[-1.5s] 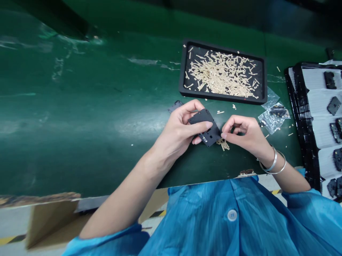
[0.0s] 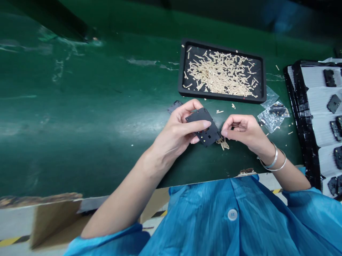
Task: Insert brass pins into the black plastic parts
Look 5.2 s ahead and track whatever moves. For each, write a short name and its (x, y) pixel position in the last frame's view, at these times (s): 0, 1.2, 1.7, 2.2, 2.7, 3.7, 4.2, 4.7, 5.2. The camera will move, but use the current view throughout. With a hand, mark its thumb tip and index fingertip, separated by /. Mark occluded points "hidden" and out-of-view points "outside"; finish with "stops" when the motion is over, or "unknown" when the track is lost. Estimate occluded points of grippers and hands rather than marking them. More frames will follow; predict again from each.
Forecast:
black plastic plate: (204, 127) (205, 128) (205, 128) (205, 126) (206, 127) (211, 119) (213, 121) (215, 129) (217, 125)
left hand: (216, 124)/(199, 120) (215, 125)/(201, 120) (214, 125)/(200, 121) (215, 122)/(198, 119) (216, 124)/(200, 119) (219, 116)/(199, 114) (218, 123)/(210, 122) (211, 127)/(211, 141) (214, 128)/(211, 136)
right hand: (220, 135)/(225, 135) (221, 135)/(224, 135) (219, 136)/(225, 135) (220, 127)/(224, 131) (219, 134)/(222, 136) (223, 125)/(228, 125) (231, 122)/(235, 123) (234, 127)/(239, 124) (235, 121)/(228, 111)

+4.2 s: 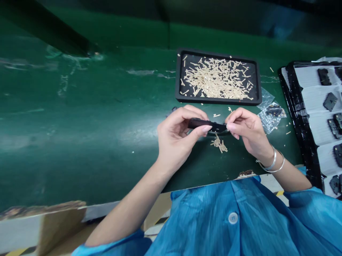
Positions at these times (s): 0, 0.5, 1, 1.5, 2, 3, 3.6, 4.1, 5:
black plastic plate: hidden hidden hidden hidden hidden (216, 132) hidden (203, 143) (221, 78)
left hand: (213, 128)/(205, 127) (206, 132)/(207, 145) (209, 133)/(206, 141) (209, 133)/(221, 124) (219, 137)/(222, 125) (228, 132)/(219, 131) (210, 121)/(219, 122) (217, 125)/(214, 129) (210, 205)/(238, 195)
right hand: (225, 126)/(230, 127) (227, 131)/(233, 128) (229, 125)/(222, 116) (228, 131)/(220, 136) (226, 131)/(216, 138) (221, 133)/(218, 142) (215, 134)/(226, 135) (213, 137)/(224, 137) (235, 74)/(240, 77)

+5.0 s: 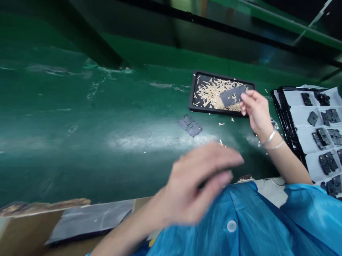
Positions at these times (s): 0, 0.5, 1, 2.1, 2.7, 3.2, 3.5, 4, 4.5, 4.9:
black plastic plate: (234, 96) (275, 70) stops
small black piece with brass pins: hidden hidden hidden (229, 146) (234, 135) (227, 131) (226, 130) (225, 131) (220, 123) (219, 124)
right hand: (239, 93)/(243, 95) (260, 86)/(259, 83) (228, 148)/(229, 147) (235, 145)/(234, 148) (236, 138)/(235, 141) (231, 128)/(226, 130) (230, 129)/(226, 131) (228, 131)/(225, 135) (242, 94)/(236, 94) (222, 127)/(218, 128)

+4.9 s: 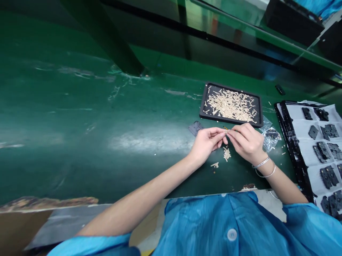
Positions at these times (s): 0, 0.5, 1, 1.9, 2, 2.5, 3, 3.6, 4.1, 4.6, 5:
black plastic plate: (197, 129) (197, 129) (197, 129) (197, 129) (197, 129) (197, 129) (198, 128) (209, 127) (223, 138) stops
small black piece with brass pins: (227, 132) (227, 133) (228, 134) (233, 141) (232, 142) (236, 141) (238, 140) (241, 137) (234, 141) (231, 145) (231, 145)
left hand: (229, 134)/(229, 135) (225, 137)/(228, 141) (227, 136)/(228, 140) (235, 139)/(228, 146) (235, 140)/(228, 147) (238, 144)/(229, 143) (210, 134)/(202, 125) (213, 128)/(210, 127) (230, 135)/(221, 137) (227, 135)/(218, 133) (227, 136)/(218, 133)
right hand: (231, 135)/(227, 136) (229, 135)/(227, 138) (246, 114)/(242, 117) (235, 142)/(236, 145) (234, 143)/(234, 146) (233, 143)/(237, 144) (238, 141)/(241, 142) (240, 137)/(243, 139) (236, 143)/(238, 145) (233, 146)/(235, 148) (232, 146)/(235, 149)

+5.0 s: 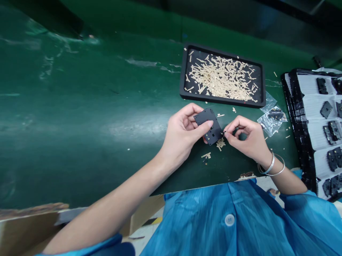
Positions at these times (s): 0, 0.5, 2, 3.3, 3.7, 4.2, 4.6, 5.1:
black plastic plate: (209, 126) (209, 127) (209, 128) (212, 128) (211, 127) (212, 128) (213, 128) (220, 131)
left hand: (217, 123)/(204, 119) (217, 124)/(204, 120) (217, 123)/(204, 120) (219, 123)/(206, 121) (219, 122)/(204, 120) (220, 125)/(207, 121) (220, 125)/(205, 122) (217, 130)/(208, 128)
right hand: (225, 135)/(228, 138) (221, 135)/(227, 136) (221, 135)/(227, 136) (223, 133)/(229, 137) (225, 133)/(228, 134) (223, 136)/(228, 138) (222, 138)/(229, 137) (228, 144)/(230, 145)

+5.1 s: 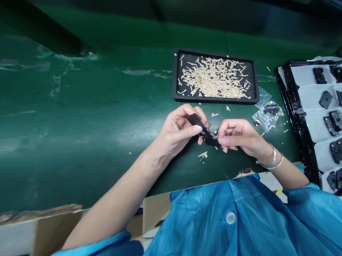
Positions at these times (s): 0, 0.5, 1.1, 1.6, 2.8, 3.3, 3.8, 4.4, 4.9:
left hand: (204, 129)/(196, 128) (207, 131)/(200, 128) (208, 121)/(197, 122) (208, 122)/(198, 124) (208, 129)/(192, 133) (212, 130)/(196, 132) (210, 128)/(195, 131) (211, 130)/(199, 130) (211, 126)/(198, 127)
right hand: (216, 142)/(220, 143) (212, 149)/(220, 146) (219, 129)/(220, 131) (215, 131)/(221, 130) (219, 125)/(215, 126) (220, 127)/(216, 126) (223, 124)/(218, 125) (222, 124)/(224, 126) (220, 126)/(224, 128)

